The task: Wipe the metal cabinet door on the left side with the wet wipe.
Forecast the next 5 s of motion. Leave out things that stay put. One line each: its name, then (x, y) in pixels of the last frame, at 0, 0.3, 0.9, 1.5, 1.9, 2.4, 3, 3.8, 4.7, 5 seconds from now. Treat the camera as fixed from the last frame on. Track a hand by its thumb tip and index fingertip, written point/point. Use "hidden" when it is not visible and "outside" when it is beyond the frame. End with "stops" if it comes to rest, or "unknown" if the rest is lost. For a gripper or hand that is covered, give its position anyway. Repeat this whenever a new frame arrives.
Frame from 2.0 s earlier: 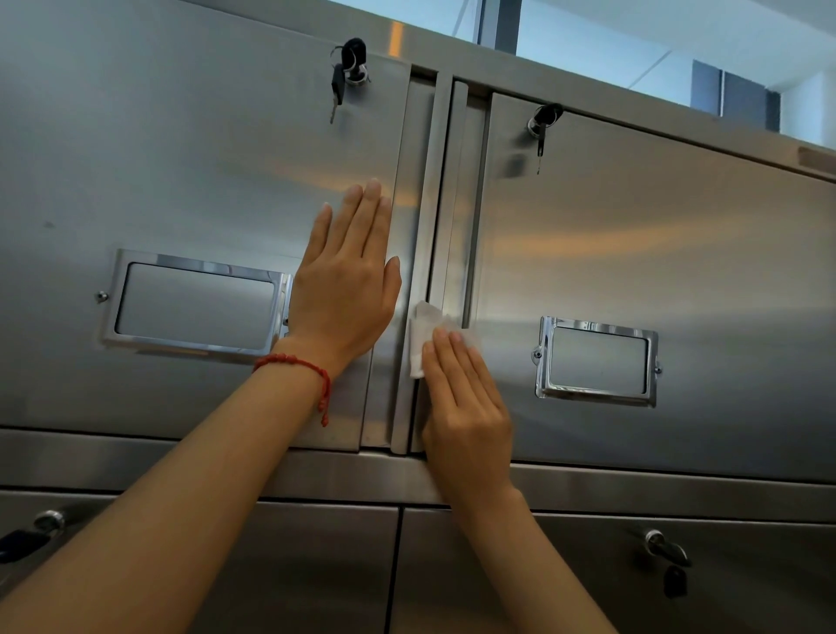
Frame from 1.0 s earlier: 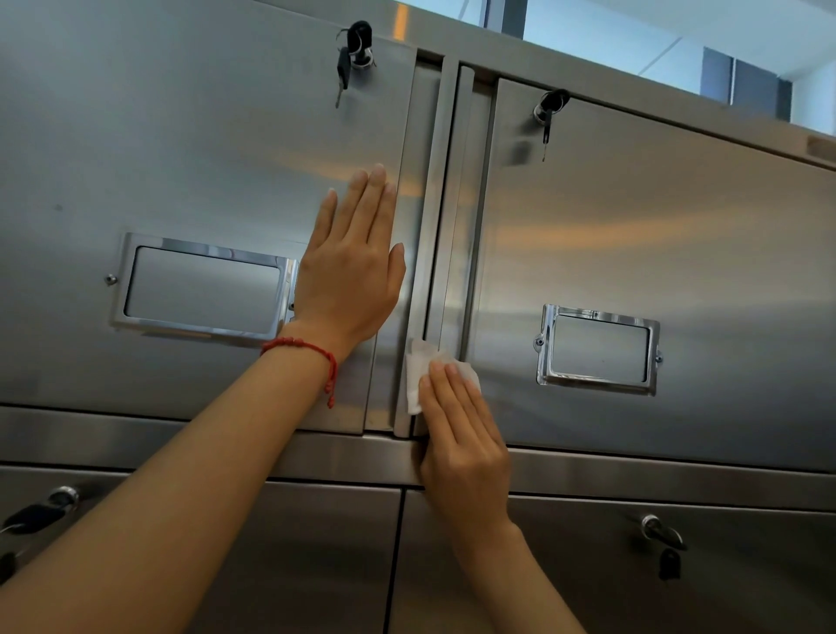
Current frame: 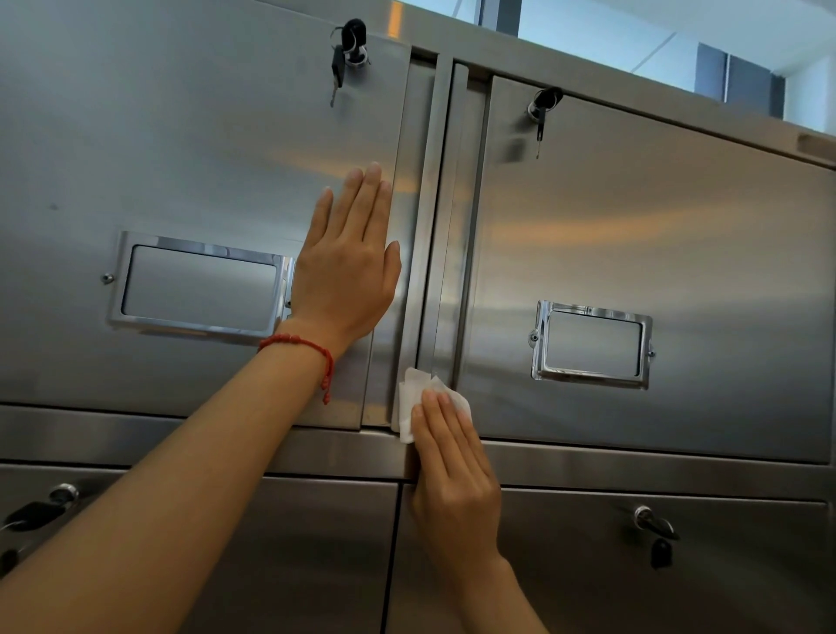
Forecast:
white wet wipe: (430, 404) (430, 393) (436, 367) (433, 228) (434, 172) (430, 158) (431, 158) (432, 145) (434, 129) (434, 133)
left hand: (392, 237)/(382, 173) (391, 237)/(382, 173) (391, 237)/(381, 173) (367, 231)/(353, 179) (354, 212)/(338, 163) stops
right hand: (414, 444)/(419, 407) (416, 434)/(422, 396) (425, 407)/(429, 375) (427, 274)/(428, 237) (425, 222)/(430, 178) (431, 213)/(426, 169) (430, 215)/(425, 170) (431, 195)/(427, 155) (434, 179)/(429, 139) (433, 183)/(428, 143)

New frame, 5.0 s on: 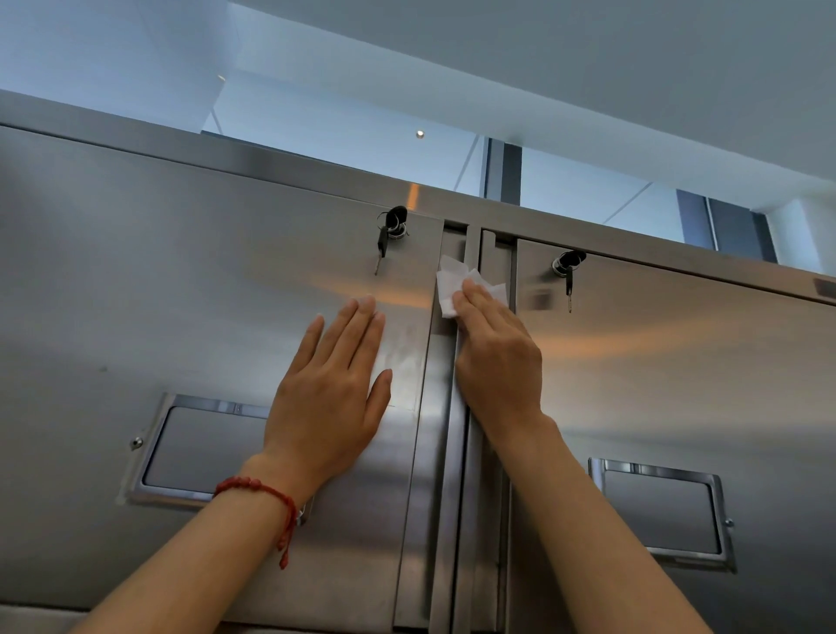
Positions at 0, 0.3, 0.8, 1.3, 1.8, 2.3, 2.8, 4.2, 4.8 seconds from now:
white wet wipe: (466, 289) (467, 284) (468, 270) (469, 261) (469, 263) (471, 253) (471, 241) (467, 271) (464, 288)
right hand: (466, 332)/(461, 297) (466, 327)/(461, 294) (469, 308)/(464, 277) (470, 296)/(464, 268) (469, 301)/(463, 272) (471, 284)/(463, 256) (474, 270)/(464, 238) (482, 306)/(466, 276) (478, 321)/(464, 294)

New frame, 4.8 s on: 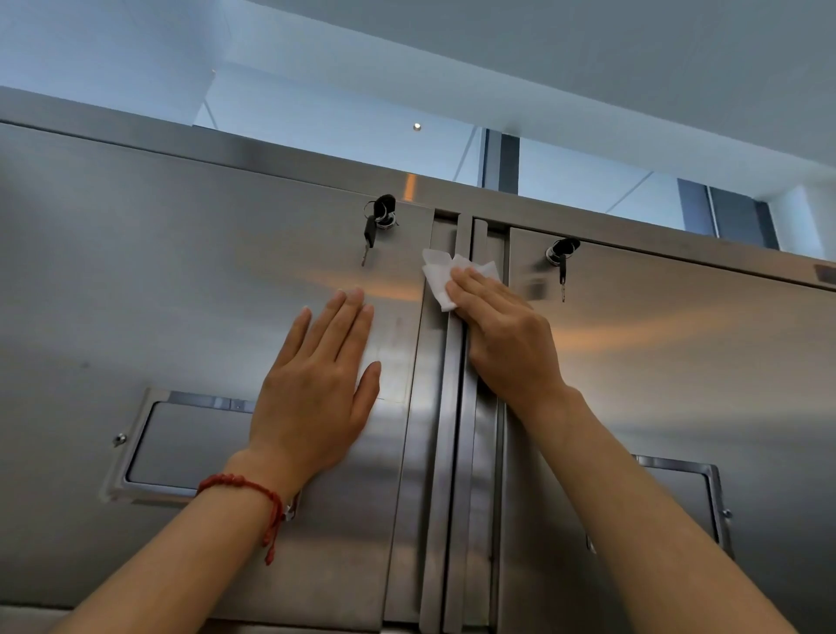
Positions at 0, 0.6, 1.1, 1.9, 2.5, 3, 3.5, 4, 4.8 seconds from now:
white wet wipe: (455, 278) (451, 305) (451, 311) (450, 336) (451, 348) (450, 363) (448, 366) (447, 392) (446, 410)
right hand: (469, 312)/(455, 285) (475, 335)/(454, 311) (470, 342)/(453, 316) (470, 368)/(452, 339) (466, 391)/(452, 353) (456, 409)/(450, 369) (460, 409)/(448, 371) (456, 435)/(447, 397) (450, 460)/(444, 417)

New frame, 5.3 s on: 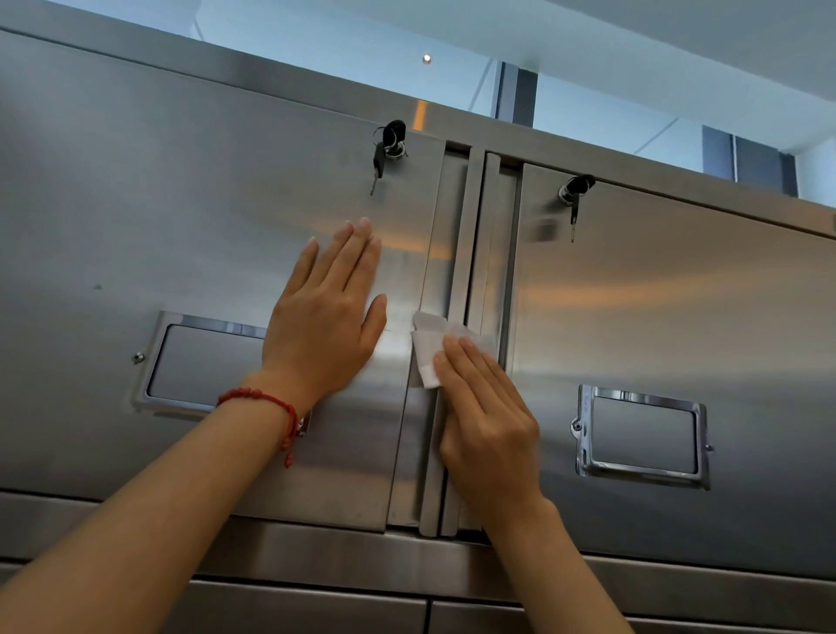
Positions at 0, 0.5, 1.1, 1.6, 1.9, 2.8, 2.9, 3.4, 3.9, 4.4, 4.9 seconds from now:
white wet wipe: (448, 349) (448, 359) (445, 376) (445, 378) (441, 395) (440, 396) (439, 416) (436, 434) (437, 426) (435, 444) (432, 472)
right hand: (449, 393)/(445, 355) (453, 400)/(443, 363) (445, 421)/(437, 382) (442, 433)/(435, 387) (441, 446)/(432, 403) (443, 443)/(432, 402) (441, 459)/(429, 417) (433, 472)/(428, 433) (435, 467)/(429, 429) (433, 486)/(428, 444) (426, 512)/(422, 469)

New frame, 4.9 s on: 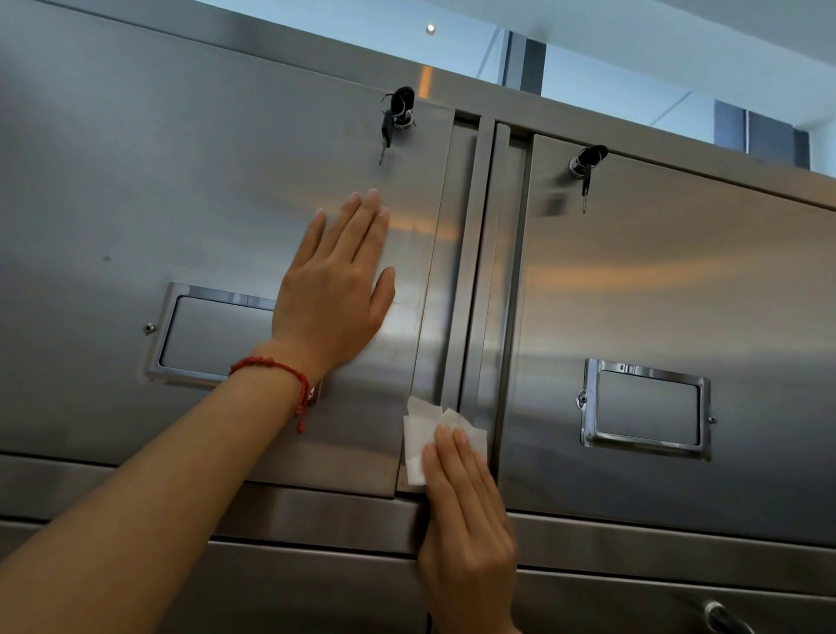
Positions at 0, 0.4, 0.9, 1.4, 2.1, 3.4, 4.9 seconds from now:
white wet wipe: (440, 442) (438, 452) (438, 442) (441, 421) (440, 424) (439, 432) (440, 421)
right hand: (434, 480)/(430, 438) (444, 478)/(429, 449) (435, 478)/(428, 440) (435, 458)/(433, 422) (421, 479)/(429, 432) (422, 489)/(428, 441) (422, 481)/(427, 432)

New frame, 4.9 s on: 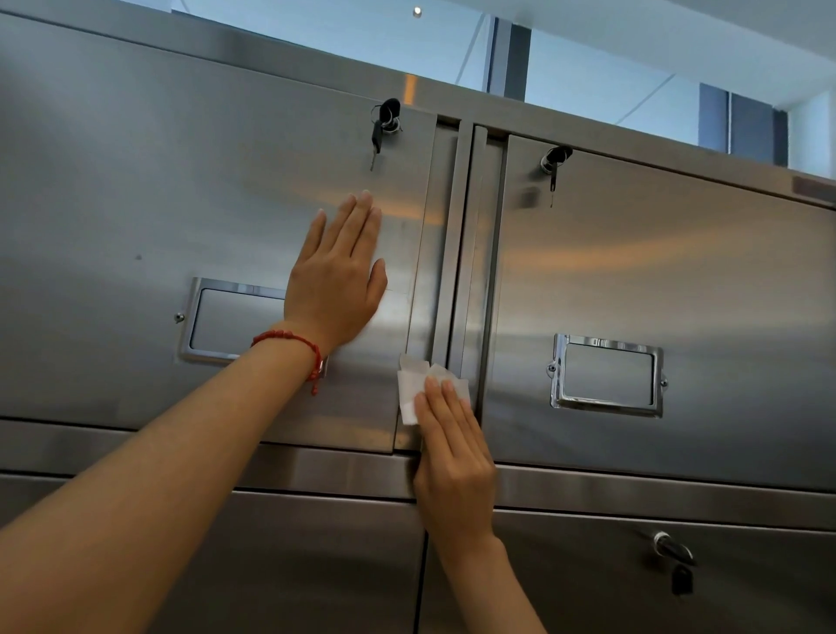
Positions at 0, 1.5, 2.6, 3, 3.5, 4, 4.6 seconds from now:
white wet wipe: (430, 391) (511, 486) outside outside outside outside outside
left hand: (380, 257)/(373, 207) (426, 489)/(412, 440) outside outside outside outside outside
right hand: (416, 441)/(419, 400) (507, 556)/(507, 500) outside outside outside outside outside

